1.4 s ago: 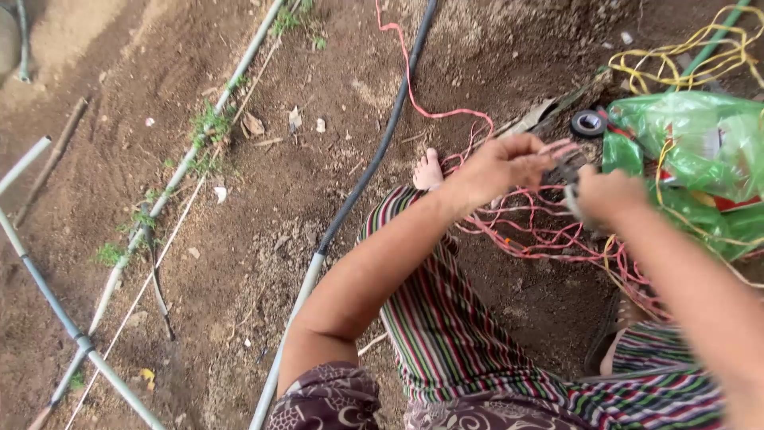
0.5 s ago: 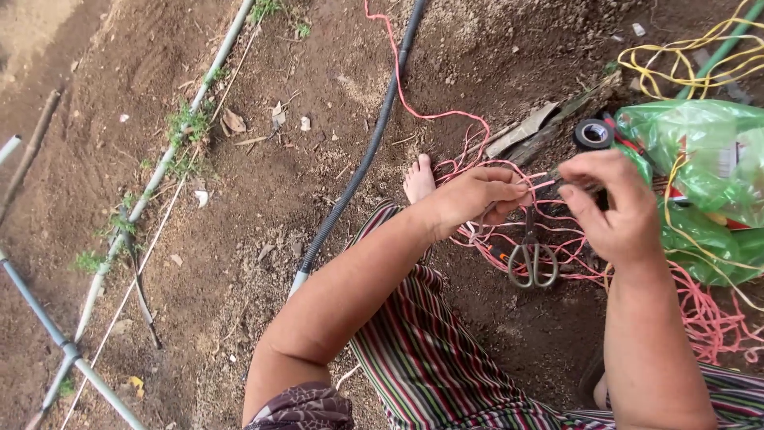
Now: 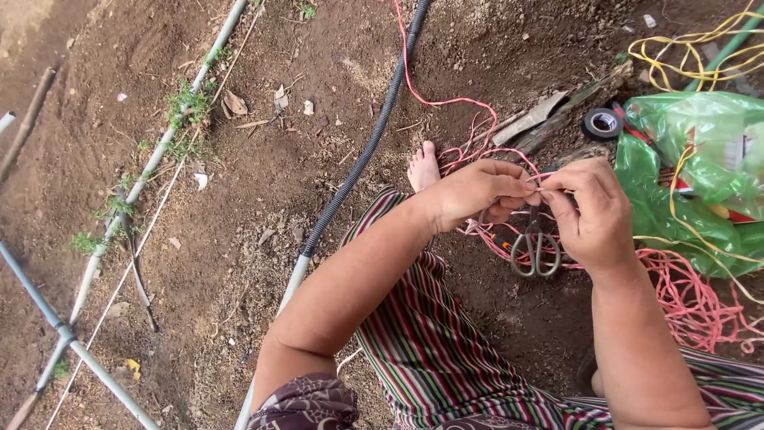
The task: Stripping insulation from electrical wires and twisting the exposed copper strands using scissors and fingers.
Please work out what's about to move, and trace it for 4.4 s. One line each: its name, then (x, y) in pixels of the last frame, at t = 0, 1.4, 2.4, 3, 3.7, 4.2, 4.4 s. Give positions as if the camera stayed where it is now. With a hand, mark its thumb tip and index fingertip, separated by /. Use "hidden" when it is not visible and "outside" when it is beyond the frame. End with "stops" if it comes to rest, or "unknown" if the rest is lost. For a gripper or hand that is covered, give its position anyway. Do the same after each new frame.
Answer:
pale pink and white twin wire: (536, 184) (517, 211) (511, 223) (576, 174) (583, 224) (578, 225) (574, 224)
left hand: (527, 188)/(529, 201) (508, 219)/(508, 217) (503, 230)/(503, 228) (562, 188)/(570, 195) (568, 230)/(577, 244) (569, 232)/(571, 247) (567, 233)/(568, 245)
right hand: (543, 189)/(549, 184) (719, 234)/(726, 236) (750, 235)/outside (647, 161)/(665, 150) (605, 222)/(603, 262) (588, 239)/(586, 249) (585, 240)/(584, 246)

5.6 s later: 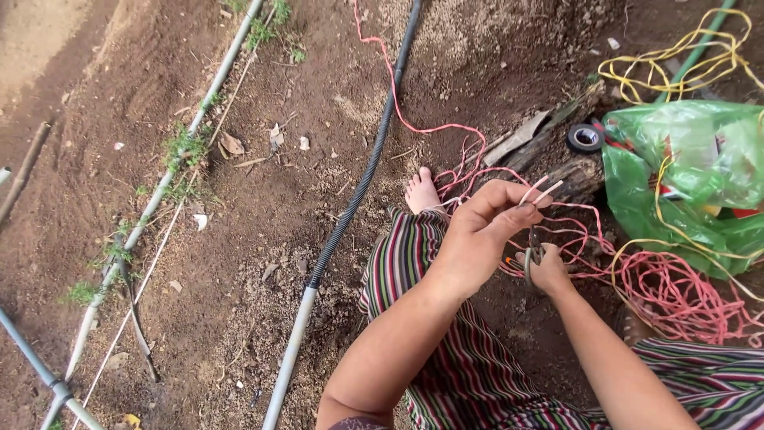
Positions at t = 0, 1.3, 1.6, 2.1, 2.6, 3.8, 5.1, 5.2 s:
metal scissors with grey handles: (532, 248) (615, 315) (615, 314) (613, 314) (611, 318) (597, 314) (608, 315) (608, 315)
pale pink and white twin wire: (537, 193) (568, 212) (567, 212) (569, 214) (567, 218) (561, 210) (560, 217) (561, 217)
left hand: (533, 206)/(545, 196) (559, 229)/(566, 220) (557, 228)/(564, 219) (558, 230)/(565, 221) (554, 228)/(556, 234) (546, 225)/(553, 230) (550, 234)/(546, 235) (550, 235)/(546, 235)
right hand: (519, 254)/(542, 247) (586, 326)/(597, 290) (583, 331)/(600, 294) (584, 333)/(599, 301) (589, 324)/(597, 307) (581, 347)/(579, 296) (578, 339)/(604, 285) (577, 338)/(604, 285)

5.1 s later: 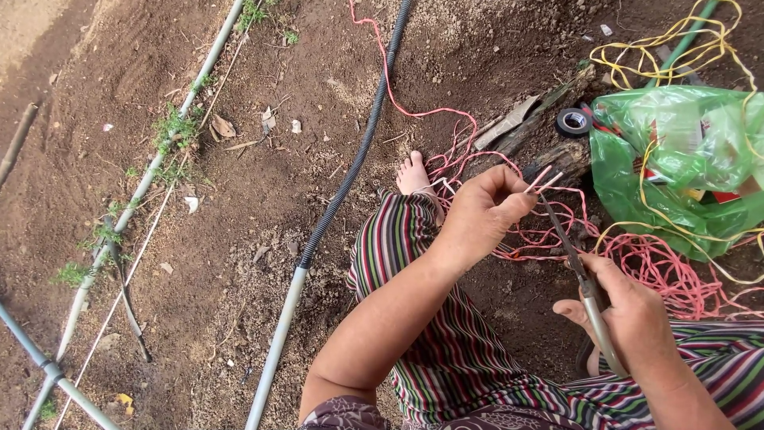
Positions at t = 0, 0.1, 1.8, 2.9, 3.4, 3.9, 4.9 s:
metal scissors with grey handles: (584, 282) (584, 282) (590, 288) (612, 287) (573, 302) (574, 303) (567, 301)
pale pink and white twin wire: (538, 184) (539, 184) (547, 189) hidden (519, 205) (524, 202) (516, 217)
left hand: (529, 202)/(524, 201) (529, 202)/(525, 202) (530, 197)/(526, 183) unknown
right hand: (555, 306)/(582, 255) (555, 305)/(581, 255) (564, 306)/(576, 269) (591, 305)/(602, 270) (551, 317)/(572, 277) (549, 315)/(565, 280) (545, 315)/(570, 271)

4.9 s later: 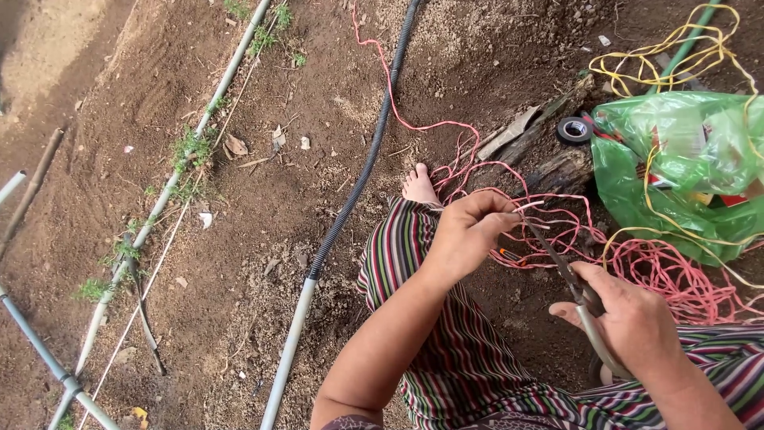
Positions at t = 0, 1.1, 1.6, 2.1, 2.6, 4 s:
metal scissors with grey handles: (578, 294) (605, 252) (519, 223) (538, 215) stops
pale pink and white twin wire: (525, 213) (504, 199) (513, 200) (513, 203) (571, 231) (585, 251)
left hand: (512, 218)/(516, 219) (494, 207)/(493, 203) (500, 204)/(501, 200) (502, 210)/(506, 209) (557, 236)/(566, 228) (579, 254)/(585, 244)
right hand: (555, 309)/(580, 266) (574, 269)/(597, 232) (517, 204)/(535, 192) (558, 177)/(539, 176) (593, 223)/(591, 213) (598, 245)/(613, 250)

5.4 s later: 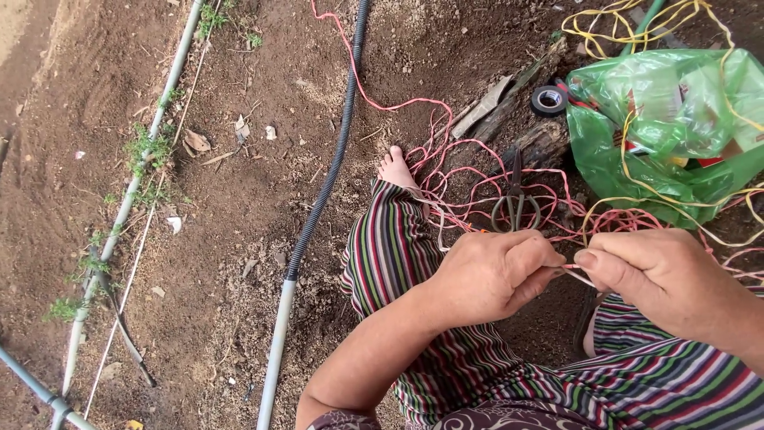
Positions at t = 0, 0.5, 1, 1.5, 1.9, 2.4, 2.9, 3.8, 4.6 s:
pale pink and white twin wire: (568, 269) (569, 295) (569, 313) (569, 366) (566, 367) (563, 365) (563, 358) (542, 272) (539, 254)
left hand: (546, 273)/(548, 259) (556, 289)/(554, 278) (559, 312)/(563, 300) (559, 367)/(554, 359) (554, 372)/(552, 360) (548, 368)/(550, 356) (544, 351)/(539, 342) (518, 281)/(519, 268) (522, 263)/(520, 258)
right hand: (591, 260)/(605, 288) (581, 303)/(600, 311) (571, 317)/(604, 329) (574, 388)/(604, 388) (576, 393)/(600, 386) (571, 385)/(602, 384) (575, 375)/(608, 378) (555, 287)/(556, 248) (653, 235)/(662, 229)

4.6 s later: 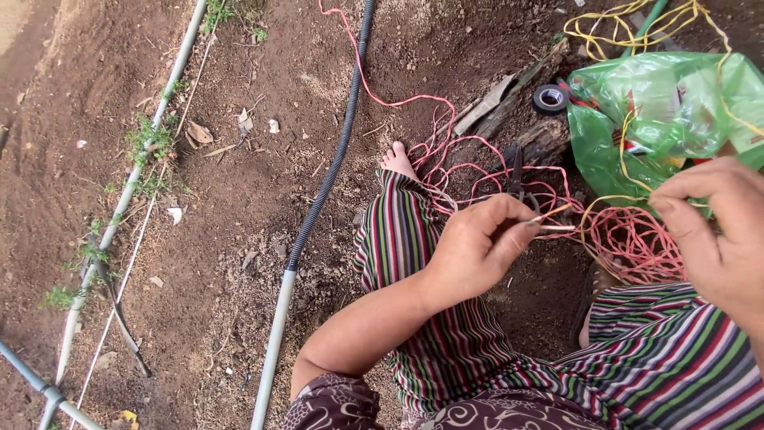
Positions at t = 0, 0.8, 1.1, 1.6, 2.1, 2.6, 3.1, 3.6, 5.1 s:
metal scissors with grey handles: (518, 185) (518, 185) (518, 185) (518, 189) (530, 192) (601, 268) (593, 280) (605, 278) (599, 294)
pale pink and white twin wire: (547, 220) (508, 186) (476, 173) (456, 167) (468, 173) (502, 183) (515, 190) (520, 193) hidden
left hand: (530, 229)/(528, 225) (496, 202)/(499, 190) (472, 188)/(471, 177) (455, 176)/(452, 169) (468, 184)/(465, 178) (498, 196)/(492, 193) (509, 209)/(501, 199) (514, 211)/(514, 200) unknown
right hand: (655, 204)/(663, 198) (584, 183)/(586, 144) (533, 214)/(538, 198) (514, 206)/(533, 177) (504, 204)/(518, 182) (577, 293)/(603, 226) (567, 298)/(592, 237) (573, 299)/(597, 254) (570, 320)/(586, 264)

